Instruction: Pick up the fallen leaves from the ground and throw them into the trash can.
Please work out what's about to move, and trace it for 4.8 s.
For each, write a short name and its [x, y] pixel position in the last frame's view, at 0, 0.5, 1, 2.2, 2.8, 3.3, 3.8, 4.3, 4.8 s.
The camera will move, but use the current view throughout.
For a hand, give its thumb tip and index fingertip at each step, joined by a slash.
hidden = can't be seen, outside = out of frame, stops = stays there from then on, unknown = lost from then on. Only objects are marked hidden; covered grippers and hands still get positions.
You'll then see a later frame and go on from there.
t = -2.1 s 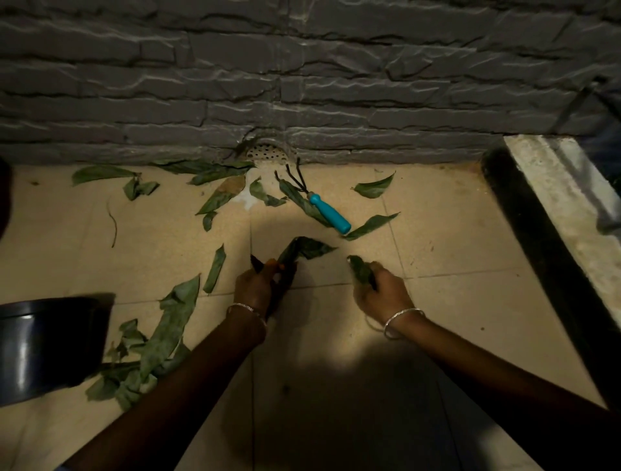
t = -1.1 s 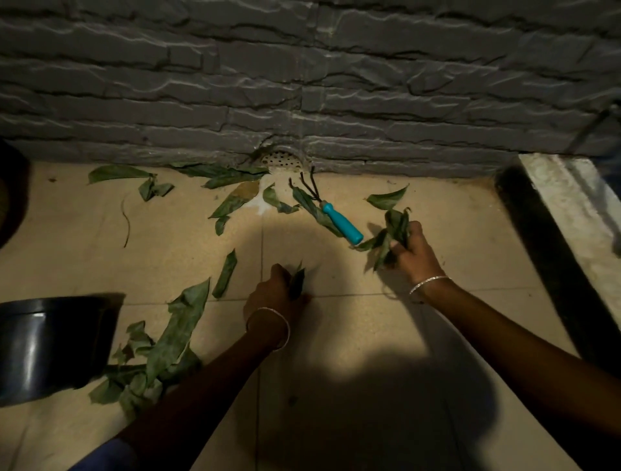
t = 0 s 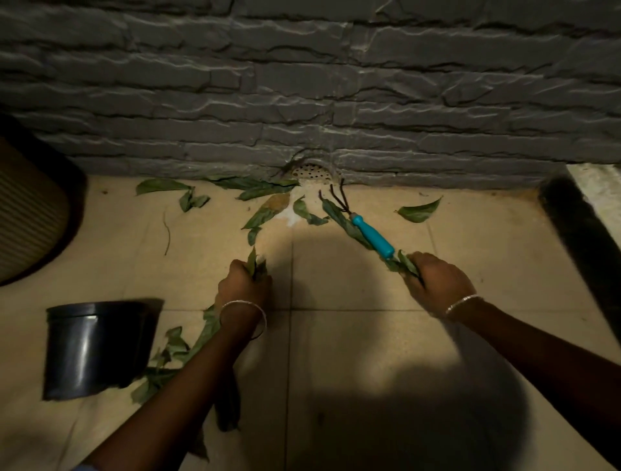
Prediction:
bunch of green leaves: [404, 264] [370, 226] [332, 218] hidden hidden hidden hidden hidden hidden
left hand: [265, 273]/[248, 273] [261, 271]/[251, 277] [252, 250]/[261, 256] unknown
right hand: [404, 272]/[409, 270] [371, 234]/[374, 227] [338, 229]/[343, 224] unknown

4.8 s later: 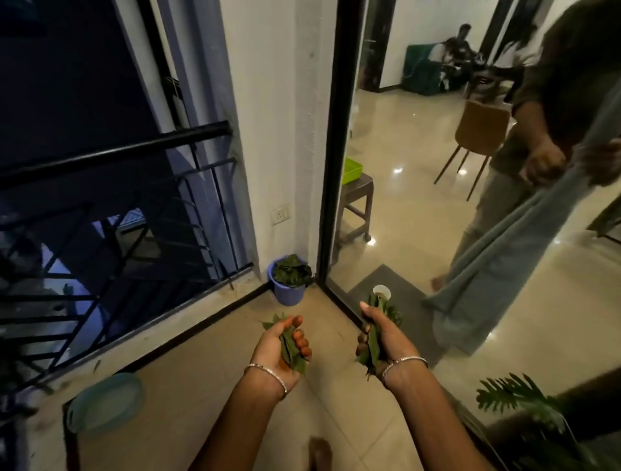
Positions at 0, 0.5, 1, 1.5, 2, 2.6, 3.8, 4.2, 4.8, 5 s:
bunch of green leaves: [289, 346] [262, 254] [264, 238] [277, 247] hidden hidden hidden hidden hidden hidden
bunch of green leaves: [375, 335] [314, 238] [299, 244] [295, 258] hidden hidden hidden hidden hidden hidden
left hand: [295, 320]/[301, 322] [264, 242]/[269, 242] [267, 234]/[268, 232] [281, 238]/[286, 244] [265, 246]/[270, 252] [273, 245]/[277, 246] [513, 365]/[515, 375] outside unknown
right hand: [356, 307]/[363, 319] [307, 227]/[309, 229] [294, 234]/[297, 239] [291, 253]/[296, 256] [294, 259]/[294, 257] [300, 266]/[300, 263] [497, 468]/[513, 461] outside unknown

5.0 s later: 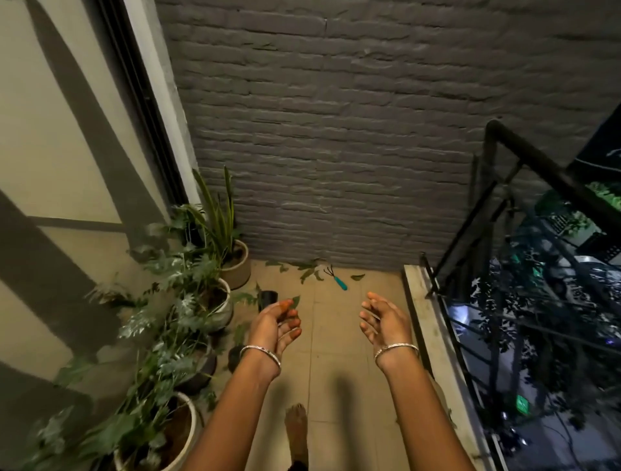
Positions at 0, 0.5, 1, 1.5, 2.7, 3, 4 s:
left hand: [285, 306]/[293, 303] [300, 227]/[303, 228] [316, 232]/[319, 232] [312, 270]/[316, 269] [284, 300]/[289, 301] [282, 307]/[287, 306] [278, 309]/[283, 312]
right hand: [371, 302]/[366, 295] [366, 224]/[363, 221] [373, 236]/[370, 234] [359, 277]/[356, 275] [307, 287]/[306, 285] [285, 311]/[286, 311] [296, 301]/[296, 298]

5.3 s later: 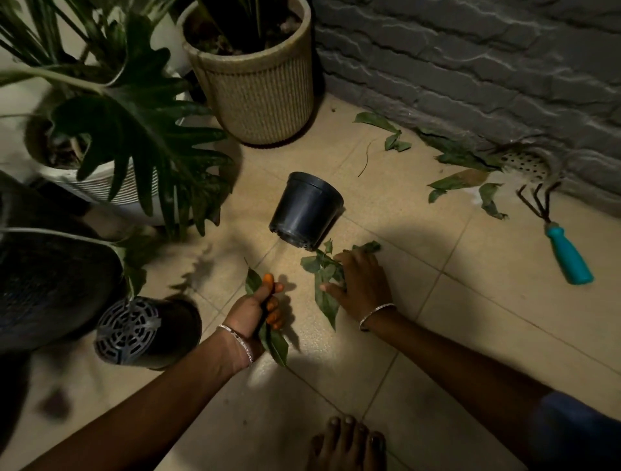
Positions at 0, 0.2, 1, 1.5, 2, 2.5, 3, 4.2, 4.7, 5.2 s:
bunch of crumpled green leaves: [268, 319] [269, 322] [303, 302] [288, 300] [262, 311] [267, 308] [293, 296] [359, 281] [371, 259] [371, 246]
left hand: [272, 278]/[283, 289] [283, 281]/[285, 298] [304, 261]/[319, 277] [293, 264]/[300, 276] [275, 273]/[279, 296] [282, 273]/[299, 284] [306, 265]/[319, 266] [372, 243]/[391, 253] [386, 227]/[389, 239] [386, 211]/[387, 223]
right hand: [325, 287]/[338, 264] [328, 275]/[335, 275] [307, 303]/[313, 280] [360, 315]/[364, 284] [342, 296]/[332, 292] [349, 290]/[344, 285] [358, 255]/[367, 253] [362, 243]/[382, 231] [408, 218]/[399, 209] [474, 208]/[475, 190]

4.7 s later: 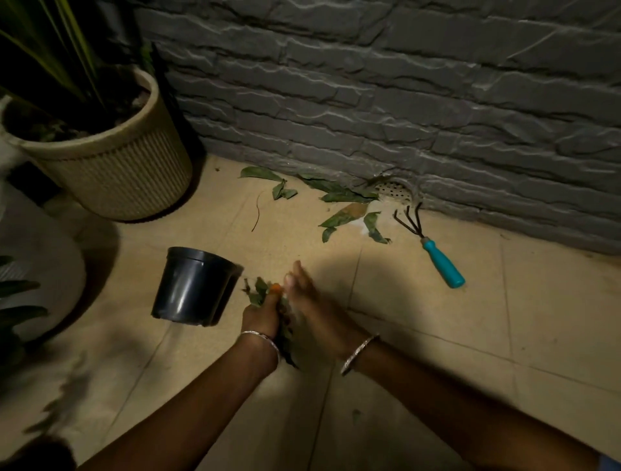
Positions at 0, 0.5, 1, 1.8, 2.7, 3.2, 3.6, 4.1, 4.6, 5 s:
bunch of crumpled green leaves: [277, 316] [270, 304] [267, 306] [261, 308] [320, 270] [353, 104] hidden hidden hidden hidden
brown and green leaves: [344, 215] [344, 215] [344, 215] [328, 236] [501, 212] [616, 121] hidden hidden hidden hidden
left hand: [278, 282]/[287, 292] [273, 267]/[275, 280] [271, 266]/[271, 283] [264, 266]/[263, 282] [321, 220]/[321, 241] [340, 22]/[343, 17] unknown
right hand: [282, 278]/[283, 264] [363, 238]/[360, 222] [366, 224]/[364, 231] [333, 251]/[336, 249] [516, 202]/[533, 216] outside unknown

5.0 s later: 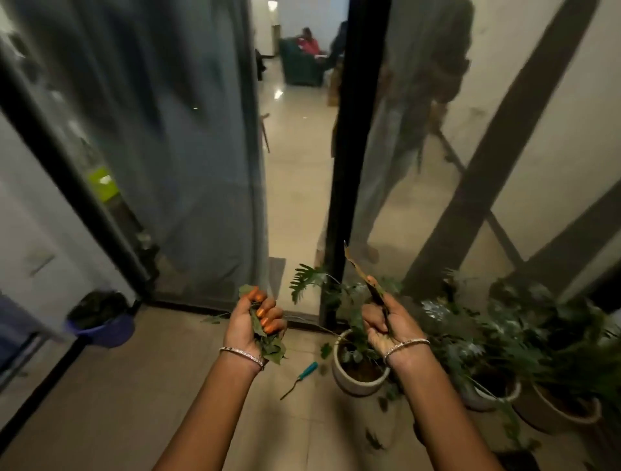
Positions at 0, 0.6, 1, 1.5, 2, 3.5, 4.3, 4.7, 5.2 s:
bunch of crumpled green leaves: [264, 330] [110, 326] [56, 284] outside outside hidden hidden hidden hidden
brown and green leaves: [373, 289] [186, 243] [108, 196] [67, 225] [53, 265] hidden hidden hidden hidden
left hand: [264, 282]/[256, 302] [92, 297]/[88, 307] [32, 262]/[32, 271] outside outside [44, 305]/[56, 309] [30, 234]/[34, 232] [91, 212]/[92, 211] [188, 252]/[192, 255]
right hand: [370, 283]/[366, 281] [191, 247]/[187, 245] [111, 192]/[118, 200] [77, 227]/[68, 223] [70, 264]/[62, 262] [95, 287]/[94, 289] [79, 226]/[79, 223] [131, 231]/[133, 225] [217, 320]/[222, 311]

